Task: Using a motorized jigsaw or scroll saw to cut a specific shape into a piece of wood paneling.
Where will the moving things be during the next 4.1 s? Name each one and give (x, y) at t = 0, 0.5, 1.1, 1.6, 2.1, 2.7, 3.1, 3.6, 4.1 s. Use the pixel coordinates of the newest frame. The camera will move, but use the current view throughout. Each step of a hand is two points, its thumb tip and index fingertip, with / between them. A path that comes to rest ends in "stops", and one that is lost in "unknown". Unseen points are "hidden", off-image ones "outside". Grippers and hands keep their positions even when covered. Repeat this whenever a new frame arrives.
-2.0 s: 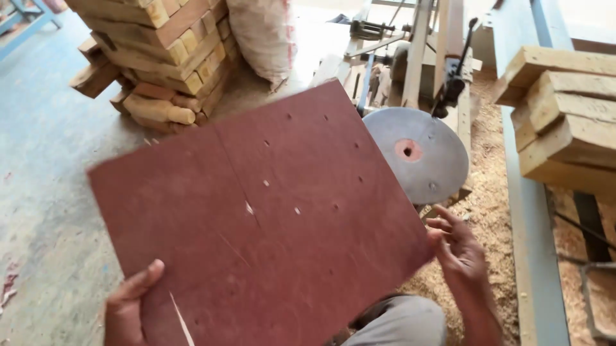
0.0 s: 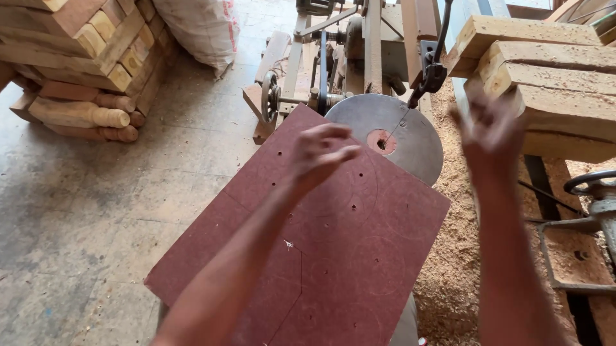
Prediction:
maroon wood panel: (303, 250) (303, 250) (303, 250) (303, 250) (303, 250) (303, 250) (311, 236) (348, 205) (333, 158)
scroll saw upper arm with black clamp lever: (430, 72) (431, 65) (426, 58) (423, 70) (402, 71) (431, 75) (436, 51) (443, 19) (443, 19)
left hand: (357, 150)/(348, 131) (412, 117)/(409, 113) (421, 110)/(419, 110) (407, 110)/(403, 112) (396, 132)/(393, 103) (415, 118)/(411, 114) (457, 25)/(481, 13) (276, 88)/(279, 78) (278, 134)/(280, 120)
right hand: (451, 109)/(467, 119) outside/(440, 4) outside/(469, 28) (390, 62)/(418, 52) (377, 60)/(407, 43) (417, 251)/(438, 250) (385, 285)/(386, 278) (449, 265)/(447, 252) (431, 215)/(404, 212)

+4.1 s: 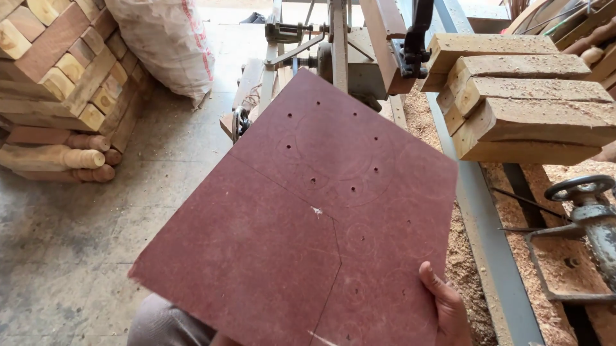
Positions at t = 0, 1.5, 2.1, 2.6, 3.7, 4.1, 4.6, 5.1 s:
maroon wood panel: (313, 211) (341, 203) (346, 220) (346, 220) (346, 220) (343, 211) (358, 209) (360, 210)
scroll saw upper arm with black clamp lever: (410, 56) (410, 56) (417, 66) (391, 119) (381, 147) (395, 125) (376, 129) (376, 129)
left hand: (255, 180)/(257, 164) (187, 215)/(175, 201) (370, 179)/(358, 144) (375, 179)/(355, 136) (373, 183)/(368, 170) (296, 166)/(272, 138) (285, 200)/(279, 195) (339, 147)/(332, 112)
right hand: (425, 263)/(396, 256) (417, 238)/(423, 243) outside/(420, 23) (362, 64)/(397, 47) (422, 185)/(410, 157) (444, 24)/outside (401, 39)/(417, 25) (334, 259)/(377, 217)

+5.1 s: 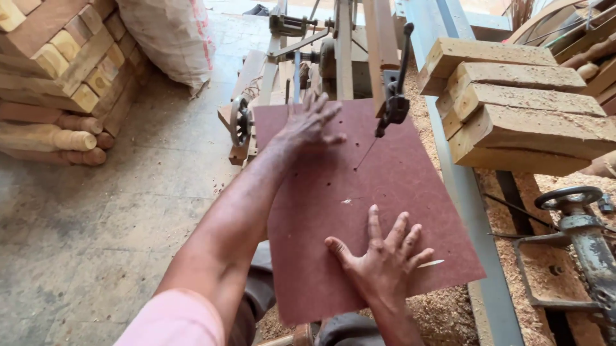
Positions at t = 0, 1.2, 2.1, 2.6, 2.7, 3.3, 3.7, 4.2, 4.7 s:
maroon wood panel: (358, 197) (359, 197) (357, 199) (359, 198) (359, 198) (357, 192) (358, 192) (363, 186) (362, 177)
left hand: (342, 134)/(338, 99) (338, 156)/(327, 122) (335, 155)/(318, 121) (339, 149)/(324, 112) (338, 149)/(322, 112) (332, 150)/(309, 114) (330, 148)/(302, 113) (339, 132)/(308, 117) (337, 152)/(335, 96)
right hand: (331, 242)/(375, 205) (379, 224)/(392, 198) (373, 220)/(393, 195) (373, 222)/(394, 198) (374, 222)/(394, 199) (384, 211)/(395, 189) (357, 220)/(384, 204) (364, 219)/(381, 200) (375, 216)/(387, 194)

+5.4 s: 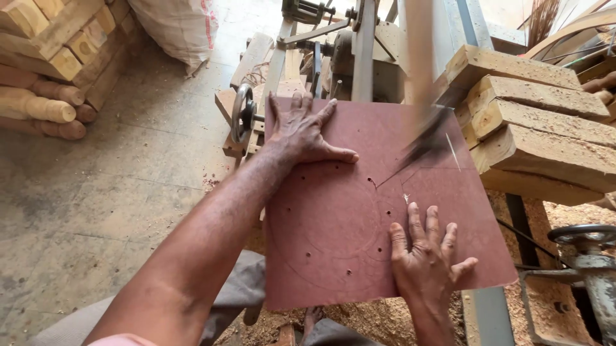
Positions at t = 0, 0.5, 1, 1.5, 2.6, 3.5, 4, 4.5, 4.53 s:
maroon wood panel: (377, 192) (374, 190) (368, 191) (364, 190) (355, 188) (350, 187) stops
left hand: (351, 165)/(333, 103) (346, 163)/(315, 106) (341, 166)/(299, 115) (337, 167)/(291, 113) (333, 168)/(280, 114) (330, 173)/(271, 123) (330, 172)/(269, 123) (328, 177)/(266, 129) (327, 177)/(266, 130)
right hand: (395, 227)/(415, 206) (399, 217)/(414, 195) (403, 213)/(413, 191) (396, 210)/(410, 187) (393, 203)/(404, 181) (394, 200)/(401, 175) stops

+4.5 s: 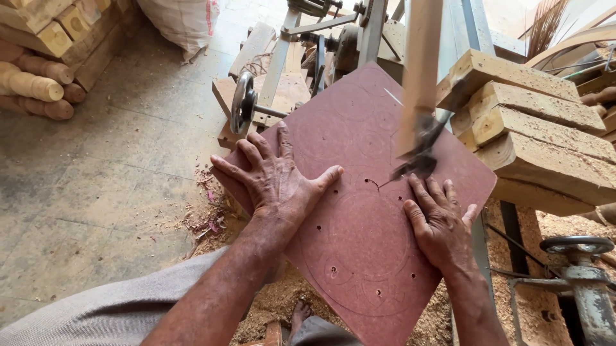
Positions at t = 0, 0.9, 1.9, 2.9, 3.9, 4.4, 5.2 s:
maroon wood panel: (359, 189) (352, 186) (354, 185) (345, 195) stops
left hand: (340, 178)/(278, 125) (335, 181)/(272, 132) (337, 153)/(325, 115) (343, 178)/(331, 134) (342, 195)/(317, 143) stops
right hand: (406, 204)/(412, 177) (409, 197)/(412, 172) (414, 185)/(429, 167) (408, 174)/(430, 155) (398, 163)/(416, 138) (398, 163)/(414, 162) (400, 159)/(417, 136)

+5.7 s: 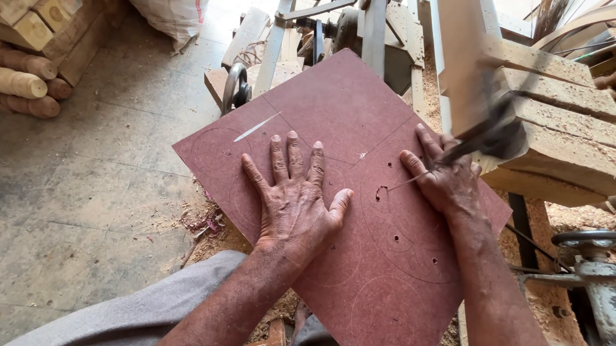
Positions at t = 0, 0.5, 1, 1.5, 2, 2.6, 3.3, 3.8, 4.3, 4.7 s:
left hand: (346, 195)/(316, 142) (347, 192)/(318, 141) (347, 192)/(317, 140) (347, 191)/(317, 139) (347, 190)/(318, 137) (347, 187)/(318, 135) (344, 180)/(318, 128) (343, 178)/(321, 124) (343, 173)/(323, 122) (342, 172)/(324, 120)
right hand: (403, 153)/(418, 130) (403, 155)/(422, 127) (404, 152)/(424, 136) (403, 154)/(423, 127) (404, 150)/(422, 125) (404, 152)/(425, 126) (403, 152)/(428, 146) (406, 153)/(430, 131) (408, 163)/(437, 150) (410, 156)/(434, 148)

